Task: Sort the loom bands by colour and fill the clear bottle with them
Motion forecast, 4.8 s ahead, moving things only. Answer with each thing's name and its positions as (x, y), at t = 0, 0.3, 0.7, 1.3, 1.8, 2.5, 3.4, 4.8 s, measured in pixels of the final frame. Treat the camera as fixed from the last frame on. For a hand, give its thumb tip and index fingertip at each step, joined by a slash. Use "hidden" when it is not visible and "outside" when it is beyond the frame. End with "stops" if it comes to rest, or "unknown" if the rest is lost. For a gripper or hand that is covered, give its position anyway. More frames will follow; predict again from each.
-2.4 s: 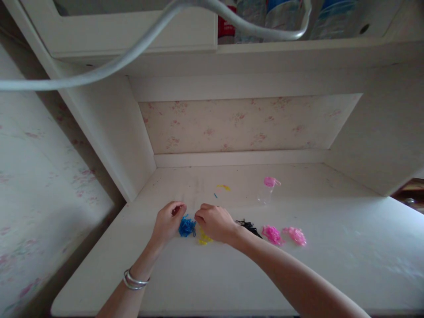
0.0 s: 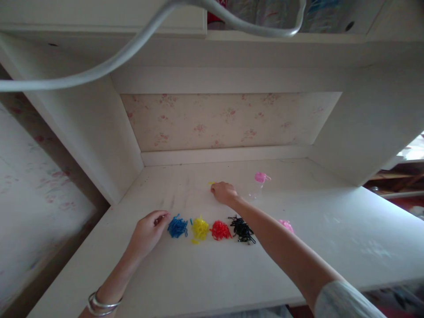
left hand: (169, 215)/(169, 215) (171, 217)/(171, 216) (188, 208)/(188, 208) (212, 186)/(213, 187) (218, 181)/(218, 182) (220, 181)/(219, 181) (237, 192)/(236, 192) (185, 205)/(186, 205)
right hand: (213, 190)/(213, 191) (247, 199)/(244, 202) (296, 226)/(291, 227) (315, 233)/(312, 233) (318, 233)/(313, 231) (318, 233)/(313, 232) (317, 234)/(312, 232) (275, 204)/(272, 204)

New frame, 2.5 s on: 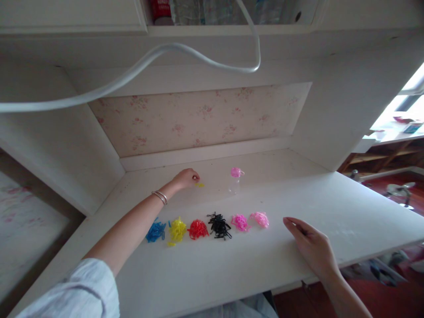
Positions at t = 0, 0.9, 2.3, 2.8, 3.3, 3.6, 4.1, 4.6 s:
left hand: (199, 180)/(199, 180) (213, 189)/(213, 190) (157, 209)/(161, 208) (152, 209)/(157, 209) (157, 249)/(161, 252) (165, 247)/(162, 256) (163, 239)/(166, 245) (154, 216)/(158, 218)
right hand: (286, 222)/(285, 221) (286, 222)/(285, 221) (244, 198)/(244, 198) (201, 188)/(201, 184) (202, 188)/(204, 189) (203, 189)/(206, 190) (202, 187)/(202, 189) (176, 217)/(176, 223)

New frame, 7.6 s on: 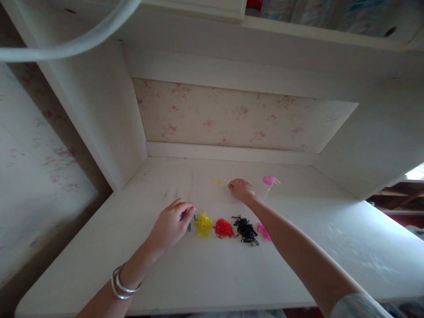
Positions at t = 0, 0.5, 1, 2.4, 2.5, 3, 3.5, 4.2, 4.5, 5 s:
yellow loom band: (227, 186) (216, 200) hidden hidden hidden hidden hidden hidden hidden hidden
left hand: (194, 209)/(196, 210) (189, 206)/(191, 208) (198, 202)/(199, 203) (213, 220)/(211, 225) (212, 221)/(211, 225) (193, 198)/(193, 202) (192, 198)/(193, 200) (209, 185)/(208, 186) (215, 181)/(214, 181) (211, 184)/(210, 185)
right hand: (231, 186)/(230, 188) (219, 197)/(217, 200) unknown

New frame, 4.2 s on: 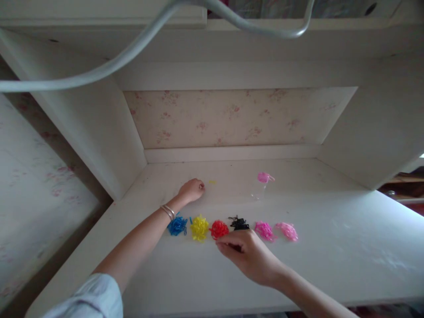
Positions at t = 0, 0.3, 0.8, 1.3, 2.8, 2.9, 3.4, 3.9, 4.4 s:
yellow loom band: (212, 182) (212, 182) (212, 182) (212, 182) hidden hidden (207, 207) hidden hidden
left hand: (204, 188)/(204, 188) (211, 183)/(210, 183) (205, 186)/(205, 188) (199, 226)/(203, 226) (211, 182)/(211, 182) (211, 183)/(211, 184) (206, 209)/(206, 210) (194, 215)/(198, 214) (193, 213)/(196, 211)
right hand: (222, 244)/(227, 261) (242, 269)/(237, 278) (235, 221)/(230, 227) (219, 184)/(218, 179) (258, 273)/(247, 266) (261, 275)/(250, 268) (255, 273)/(245, 267) (269, 231)/(265, 224) (255, 178)/(262, 174)

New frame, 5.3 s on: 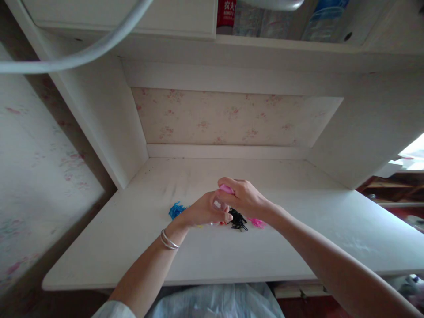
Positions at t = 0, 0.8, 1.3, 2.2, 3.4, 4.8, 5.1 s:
clear plastic bottle: (219, 206) (223, 224) (218, 226) (213, 222) (219, 198) (222, 202) (223, 202)
pink bottle cap: (226, 190) (241, 206) (246, 207) (247, 187) (264, 192) stops
left hand: (231, 217)/(227, 214) (241, 231)/(234, 222) (226, 209)/(236, 224) (213, 205)/(231, 221) (228, 199)/(222, 184) (230, 206)/(228, 190) (231, 206)/(228, 191)
right hand: (220, 190)/(220, 190) (242, 215)/(231, 210) (246, 214)/(239, 213) (245, 192)/(239, 191) (282, 213)/(279, 212) (238, 191)/(234, 191) (258, 195)/(254, 194)

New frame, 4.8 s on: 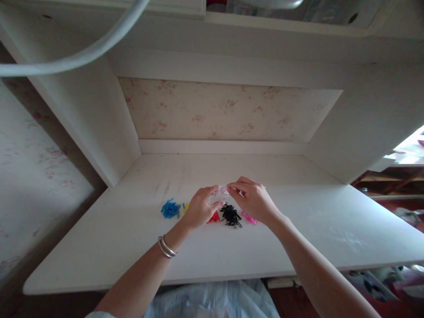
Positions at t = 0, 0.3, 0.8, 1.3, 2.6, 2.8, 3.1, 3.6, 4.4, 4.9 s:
clear plastic bottle: (216, 199) (216, 199) (219, 199) (219, 200) (289, 195) (293, 201) (286, 199) (256, 185) (259, 191) (259, 191)
left hand: (223, 203)/(221, 187) (223, 204)/(221, 188) (224, 203)/(221, 188) (225, 204)/(222, 189) (261, 212)/(260, 212) (266, 227)/(264, 226) (273, 227)/(270, 221) (265, 218)/(266, 218) (264, 176)/(262, 178) (282, 216)/(274, 216)
right hand: (231, 189)/(226, 188) (251, 192)/(248, 191) (274, 212)/(271, 215) (277, 205)/(274, 208) (283, 194)/(283, 185) (290, 198)/(289, 188) (280, 199)/(282, 191) (254, 186)/(255, 175) (259, 192)/(255, 180) (260, 193)/(256, 187)

